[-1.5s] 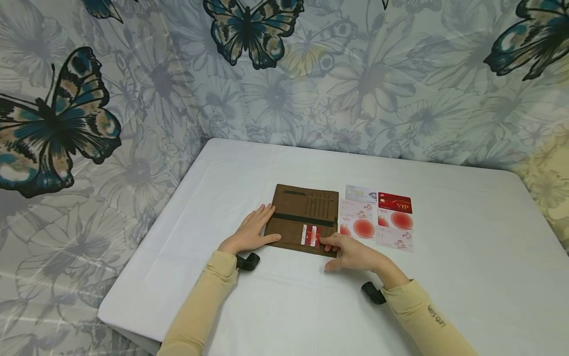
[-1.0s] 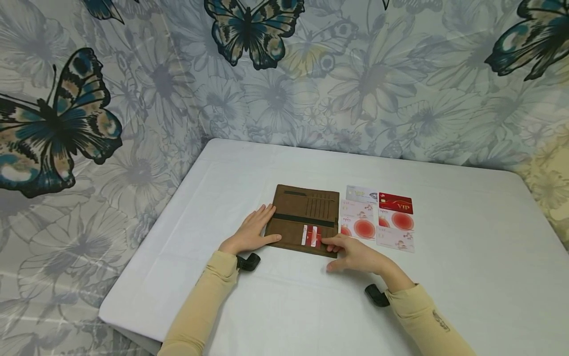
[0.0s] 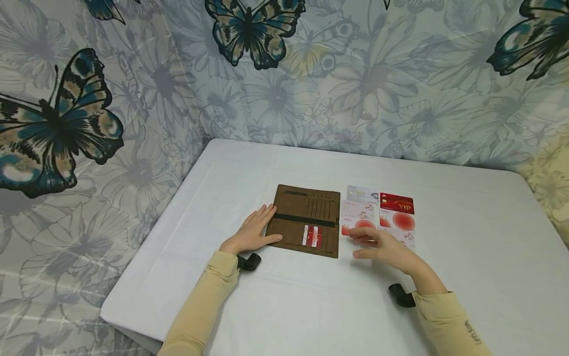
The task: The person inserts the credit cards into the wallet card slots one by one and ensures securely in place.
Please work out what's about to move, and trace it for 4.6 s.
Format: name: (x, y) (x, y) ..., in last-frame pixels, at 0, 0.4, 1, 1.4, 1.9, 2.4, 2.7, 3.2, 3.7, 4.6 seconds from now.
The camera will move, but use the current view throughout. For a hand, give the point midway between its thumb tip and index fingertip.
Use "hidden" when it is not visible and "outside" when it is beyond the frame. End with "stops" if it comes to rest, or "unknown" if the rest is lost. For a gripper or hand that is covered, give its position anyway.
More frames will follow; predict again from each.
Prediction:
right hand: (358, 245) (371, 231) (377, 228) (377, 230) (379, 231) (380, 232) (380, 232) (383, 229) stops

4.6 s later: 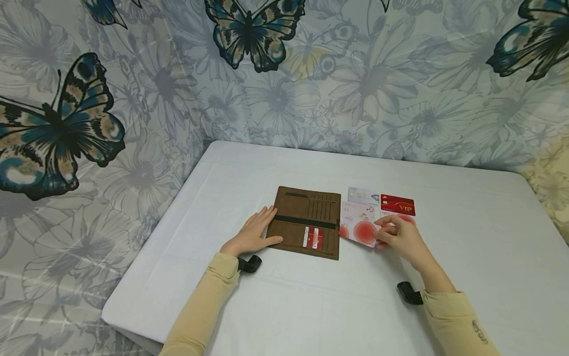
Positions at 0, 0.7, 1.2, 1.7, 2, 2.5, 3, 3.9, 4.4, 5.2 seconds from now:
white card with red circles: (358, 230) (347, 233) (343, 237) (341, 242) (340, 245) (338, 244) (335, 243) stops
right hand: (384, 229) (369, 234) (366, 238) (365, 242) (364, 243) (358, 239) (353, 239) (353, 241) (355, 250) (350, 246)

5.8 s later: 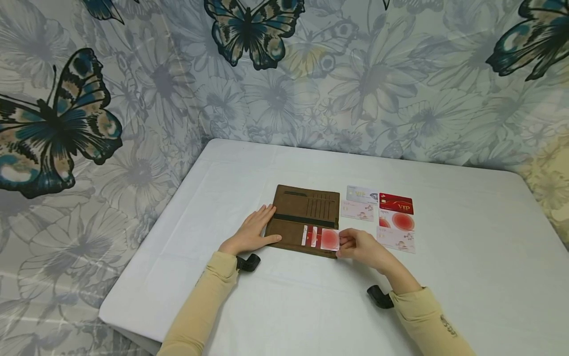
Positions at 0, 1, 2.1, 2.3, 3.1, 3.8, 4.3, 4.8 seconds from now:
right hand: (345, 247) (342, 247) (337, 252) stops

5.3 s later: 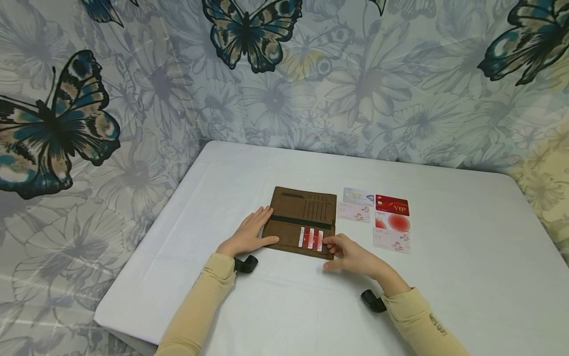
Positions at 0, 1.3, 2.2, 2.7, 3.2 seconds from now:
right hand: (329, 256) (368, 241) (412, 234) (411, 240) (411, 244)

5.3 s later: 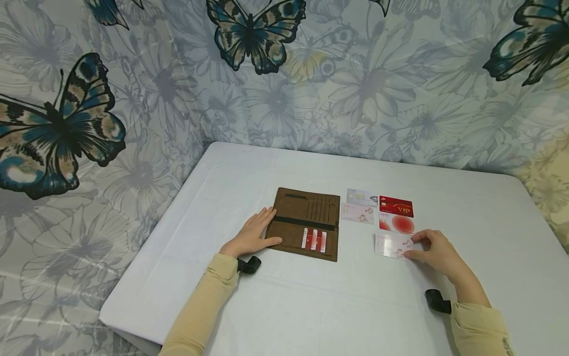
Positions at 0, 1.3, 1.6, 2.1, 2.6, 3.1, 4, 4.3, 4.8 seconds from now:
pale pink floral card: (394, 246) (377, 226) (351, 224) (328, 212) (325, 209) (323, 214) (319, 211) stops
right hand: (416, 249) (402, 226) (375, 221) (350, 210) (346, 210) (344, 212) (335, 209) (332, 209) (331, 208)

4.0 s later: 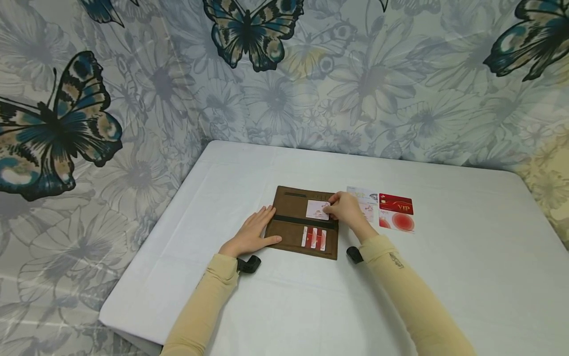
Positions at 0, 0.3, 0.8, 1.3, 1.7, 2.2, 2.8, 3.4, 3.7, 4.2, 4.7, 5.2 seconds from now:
right hand: (335, 207) (332, 207) (330, 206) (332, 215) (332, 218) (330, 217) (322, 218) (319, 219) (319, 219) (324, 221) (343, 216) (372, 204)

